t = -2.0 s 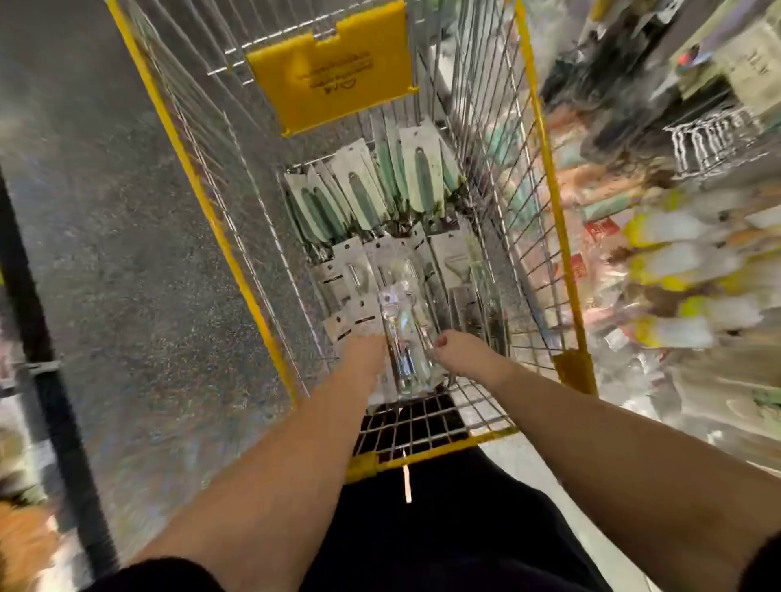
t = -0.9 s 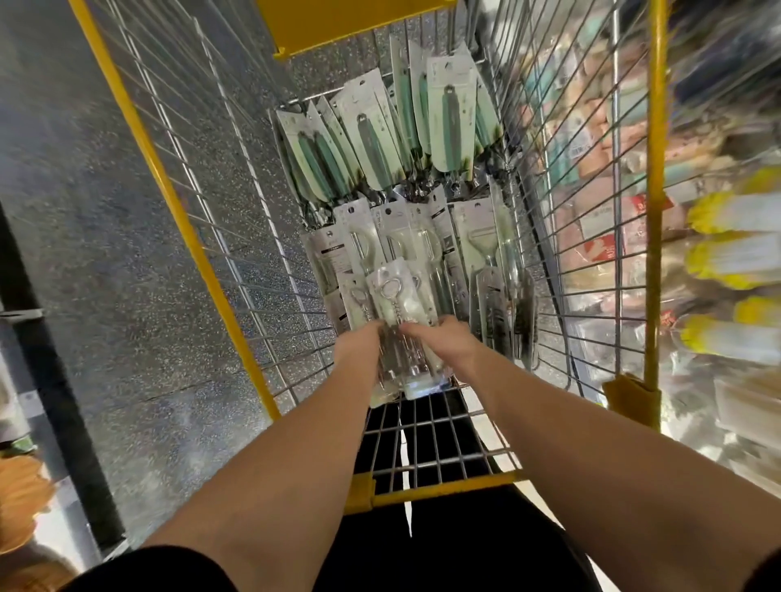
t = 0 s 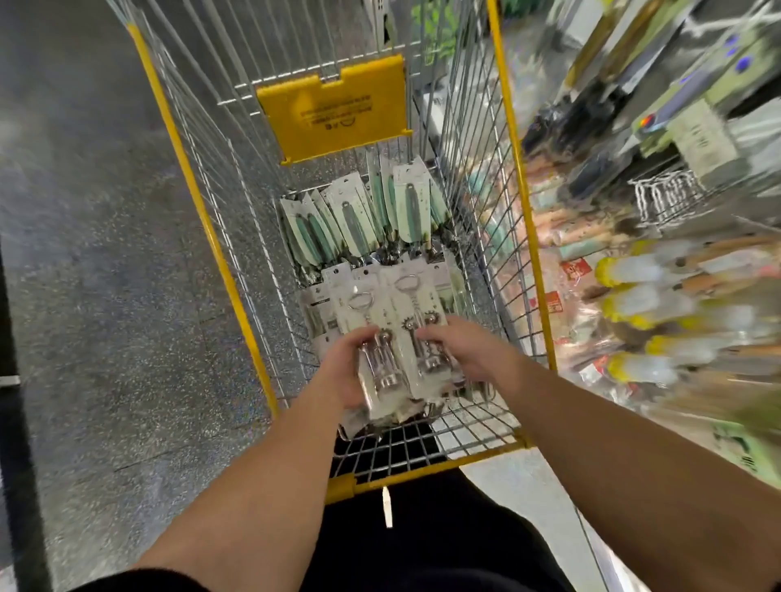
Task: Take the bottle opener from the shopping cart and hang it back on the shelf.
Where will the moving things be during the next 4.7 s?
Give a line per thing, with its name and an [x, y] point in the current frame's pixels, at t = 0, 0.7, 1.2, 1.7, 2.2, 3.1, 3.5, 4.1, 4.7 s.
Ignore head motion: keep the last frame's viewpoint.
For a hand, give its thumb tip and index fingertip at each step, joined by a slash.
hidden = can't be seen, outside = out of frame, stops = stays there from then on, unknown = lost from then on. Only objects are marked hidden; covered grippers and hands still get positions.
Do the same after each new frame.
packaged metal corkscrew bottle opener: [420, 327] [536, 276] outside hidden hidden hidden hidden hidden hidden
packaged metal corkscrew bottle opener: [373, 344] [416, 302] outside hidden hidden hidden hidden hidden hidden
left hand: [384, 334]/[390, 344] [421, 238]/[442, 252] outside unknown
right hand: [405, 340]/[410, 334] [514, 256]/[501, 270] outside unknown

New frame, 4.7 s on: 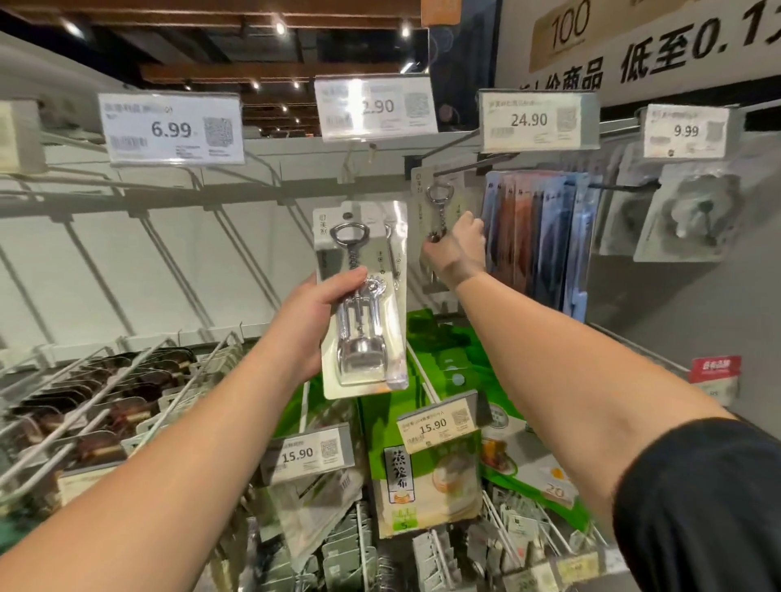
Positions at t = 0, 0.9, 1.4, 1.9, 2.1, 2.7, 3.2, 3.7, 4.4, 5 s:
packaged metal corkscrew bottle opener: [442, 229] [424, 227] [382, 237] [382, 237] [382, 237] [382, 237] [382, 237] [382, 237] hidden hidden
packaged metal corkscrew bottle opener: [358, 300] [336, 305] [336, 317] [383, 343] [406, 346] [520, 272] [501, 246] [454, 237] [431, 235] [428, 238]
packaged metal corkscrew bottle opener: [397, 281] [375, 280] [355, 269] [357, 364] [371, 375] [387, 307] [365, 298] [372, 290] [363, 290] [366, 295]
left hand: [370, 277]/[374, 278] [349, 285]/[354, 282] [353, 287]/[347, 283] [367, 285]/[373, 288] [378, 267]/[408, 295] [395, 309]/[387, 295] [372, 298]/[365, 285] [377, 291]/[369, 278] [365, 295]/[356, 278] [372, 301]/[362, 284]
right hand: [428, 243]/[465, 215] [411, 242]/[455, 218] [331, 323]/[377, 275] [369, 359]/[411, 306] [398, 349]/[431, 347] [501, 292]/[547, 263] [477, 263]/[514, 249] [439, 253]/[473, 237] [420, 249]/[448, 230] [426, 249]/[463, 228]

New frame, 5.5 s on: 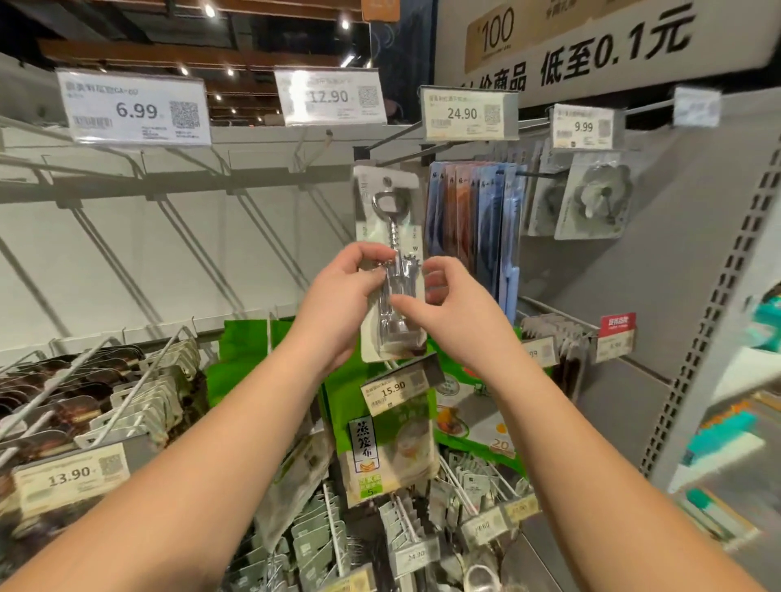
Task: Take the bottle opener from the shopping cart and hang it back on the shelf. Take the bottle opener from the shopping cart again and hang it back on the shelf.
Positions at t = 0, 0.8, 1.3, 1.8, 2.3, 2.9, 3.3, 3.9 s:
packaged metal corkscrew bottle opener: [392, 266] [456, 239] [433, 228] [398, 222] [390, 220] [389, 224] hidden hidden
left hand: [382, 275]/[400, 256] [422, 250]/[420, 246] [405, 250]/[408, 243] [363, 246]/[378, 233] [358, 245]/[368, 231] [299, 264]/[311, 248] outside unknown
right hand: [388, 294]/[421, 258] [440, 267]/[485, 229] [421, 251]/[471, 211] [383, 239]/[409, 226] [375, 238]/[400, 221] [372, 242]/[388, 225] outside unknown

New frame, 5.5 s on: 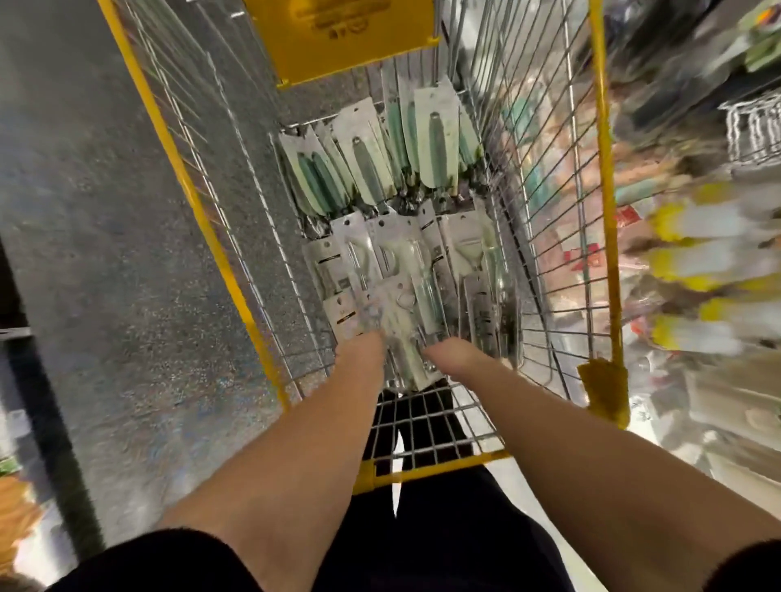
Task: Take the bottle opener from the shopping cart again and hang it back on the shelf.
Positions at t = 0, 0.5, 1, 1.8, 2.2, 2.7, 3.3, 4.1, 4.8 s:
packaged metal corkscrew bottle opener: [403, 332] [403, 332] [406, 332] [400, 331] [408, 315] [444, 303] [514, 272] outside hidden
bunch of packaged corkscrew bottle openers: [351, 320] [351, 320] [372, 327] [376, 339] [382, 332] [407, 333] [447, 316] outside hidden
left hand: [379, 333]/[374, 345] [366, 351]/[364, 352] [374, 341]/[377, 344] [361, 329]/[391, 334] [367, 316]/[399, 331] [383, 303]/[409, 332] [415, 263]/[443, 286] [503, 516]/[556, 519] unknown
right hand: [427, 350]/[437, 360] [413, 334]/[423, 344] [406, 342]/[424, 340] [391, 326]/[413, 329] [406, 334]/[408, 329] [426, 312]/[430, 308] [500, 276]/[498, 258] outside unknown

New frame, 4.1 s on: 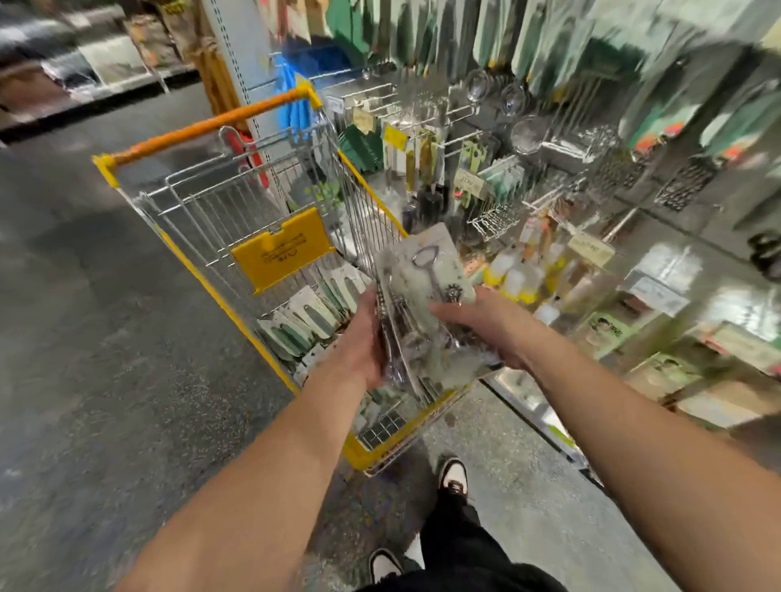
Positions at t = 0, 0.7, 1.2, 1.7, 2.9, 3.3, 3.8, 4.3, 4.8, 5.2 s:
packaged metal corkscrew bottle opener: [444, 299] outside outside hidden hidden hidden hidden hidden hidden hidden
bunch of packaged corkscrew bottle openers: [400, 330] outside outside hidden hidden hidden hidden hidden hidden hidden
left hand: [380, 276]/[419, 307] outside outside unknown
right hand: [425, 302]/[431, 292] outside outside unknown

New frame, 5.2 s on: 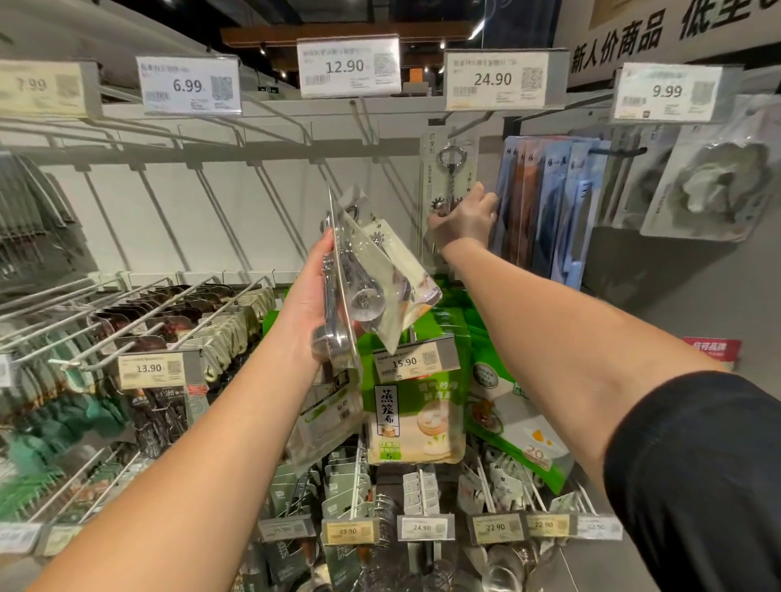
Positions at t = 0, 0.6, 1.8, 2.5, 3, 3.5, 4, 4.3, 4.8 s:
packaged metal corkscrew bottle opener: [449, 198] [448, 197] [421, 204] stops
packaged metal corkscrew bottle opener: [403, 269] [397, 272] [378, 326] [390, 334] [406, 330] [431, 286] [482, 229] [492, 224] [478, 216]
bunch of packaged corkscrew bottle openers: [356, 284] [352, 286] [335, 374] [348, 382] [365, 371] [365, 344] [363, 306] [360, 299] [371, 296]
left hand: [347, 228]/[372, 256] [339, 231]/[363, 256] [317, 310]/[361, 336] [313, 324]/[358, 337] [327, 307]/[371, 325] [338, 284]/[372, 311] [335, 246]/[365, 276] [333, 240]/[363, 271] [346, 234]/[376, 263]
right hand: [435, 211]/[477, 187] [432, 210]/[477, 184] [349, 340]/[380, 335] [390, 326]/[394, 308] [355, 349]/[409, 326] [422, 307]/[450, 305] [445, 257]/[507, 221] [466, 250]/[518, 213] [458, 236]/[515, 198]

